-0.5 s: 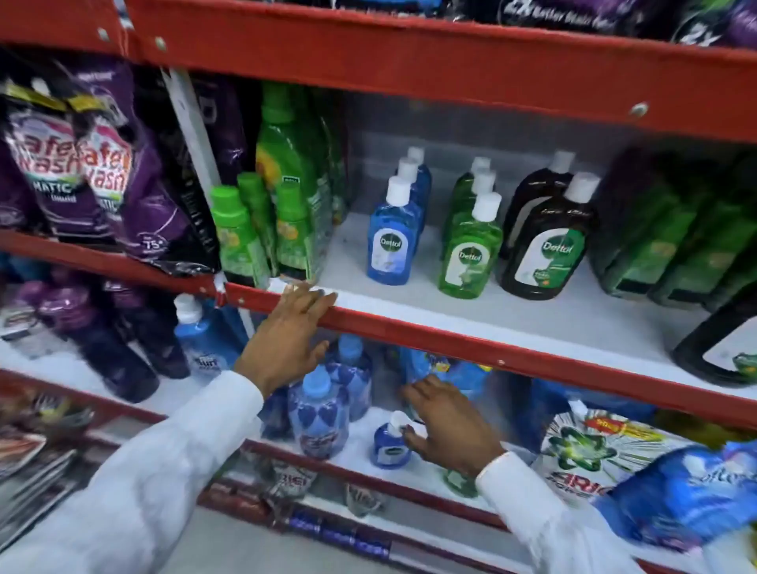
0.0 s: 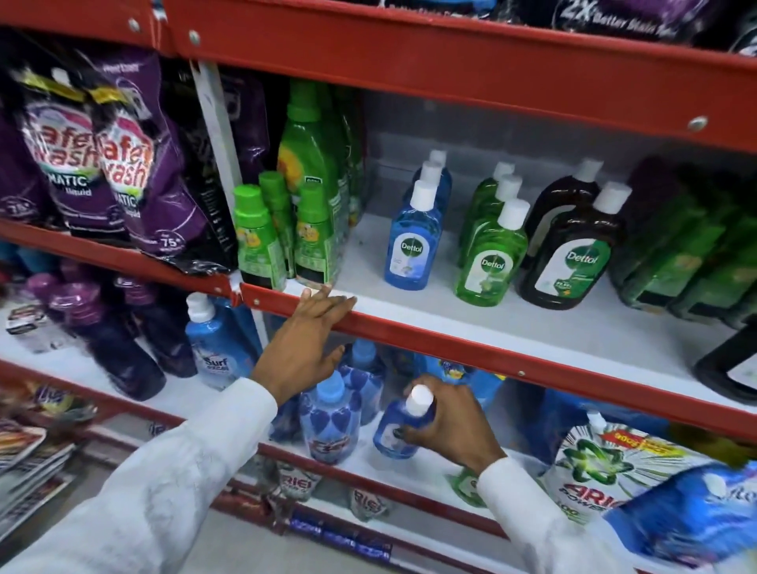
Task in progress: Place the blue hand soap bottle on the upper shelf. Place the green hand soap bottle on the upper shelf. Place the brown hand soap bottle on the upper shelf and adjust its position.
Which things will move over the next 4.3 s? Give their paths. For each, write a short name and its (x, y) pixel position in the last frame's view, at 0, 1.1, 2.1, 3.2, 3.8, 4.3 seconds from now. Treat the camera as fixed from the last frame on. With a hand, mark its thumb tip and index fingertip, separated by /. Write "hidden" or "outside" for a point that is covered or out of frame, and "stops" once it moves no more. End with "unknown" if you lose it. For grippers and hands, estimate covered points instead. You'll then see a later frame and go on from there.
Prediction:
blue Dettol bottle: (402, 426) (406, 270) stops
green Dettol bottle: (466, 485) (466, 485) (517, 441) (483, 287) stops
large brown Dettol bottle: (733, 361) (733, 361) (733, 361) (733, 361) outside (647, 309)
left hand: (341, 345)/(353, 293) (385, 369)/(395, 324) (449, 397)/(460, 329) (480, 387)/(490, 344) (525, 375)/(522, 355) (514, 383)/(531, 357)
right hand: (399, 436)/(410, 401) (431, 280)/(449, 223) (511, 448)/(523, 403) (513, 290)/(548, 226) (727, 337)/outside (614, 320)/(713, 311)

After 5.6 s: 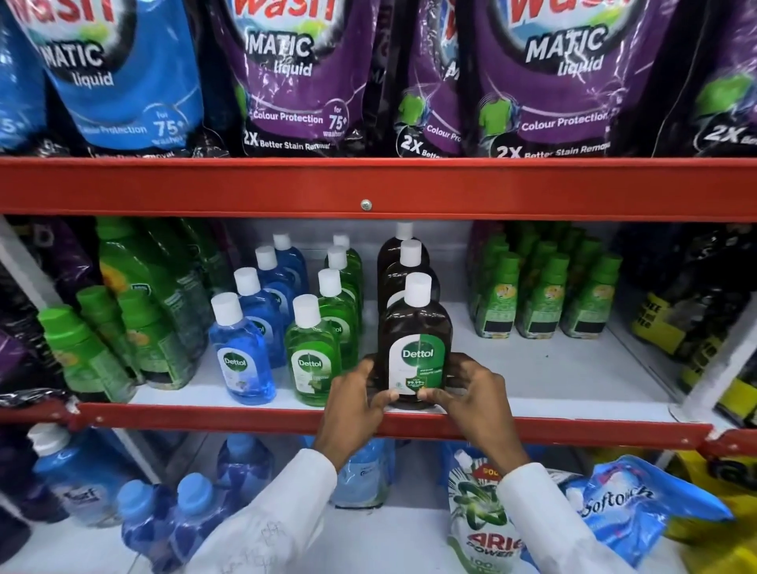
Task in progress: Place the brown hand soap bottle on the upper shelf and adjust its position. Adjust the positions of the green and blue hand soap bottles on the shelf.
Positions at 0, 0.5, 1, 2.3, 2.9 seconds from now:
green Dettol bottle: (312, 356) (312, 356) (316, 357) (330, 358) (334, 357)
left hand: (396, 389)/(381, 366) (350, 406)/(349, 382) (299, 394)/(290, 363) (303, 392)/(298, 368) (232, 384)/(226, 359)
right hand: (419, 396)/(433, 364) (444, 380)/(466, 360) (332, 393)/(342, 365) (352, 384)/(366, 359) (262, 380)/(270, 360)

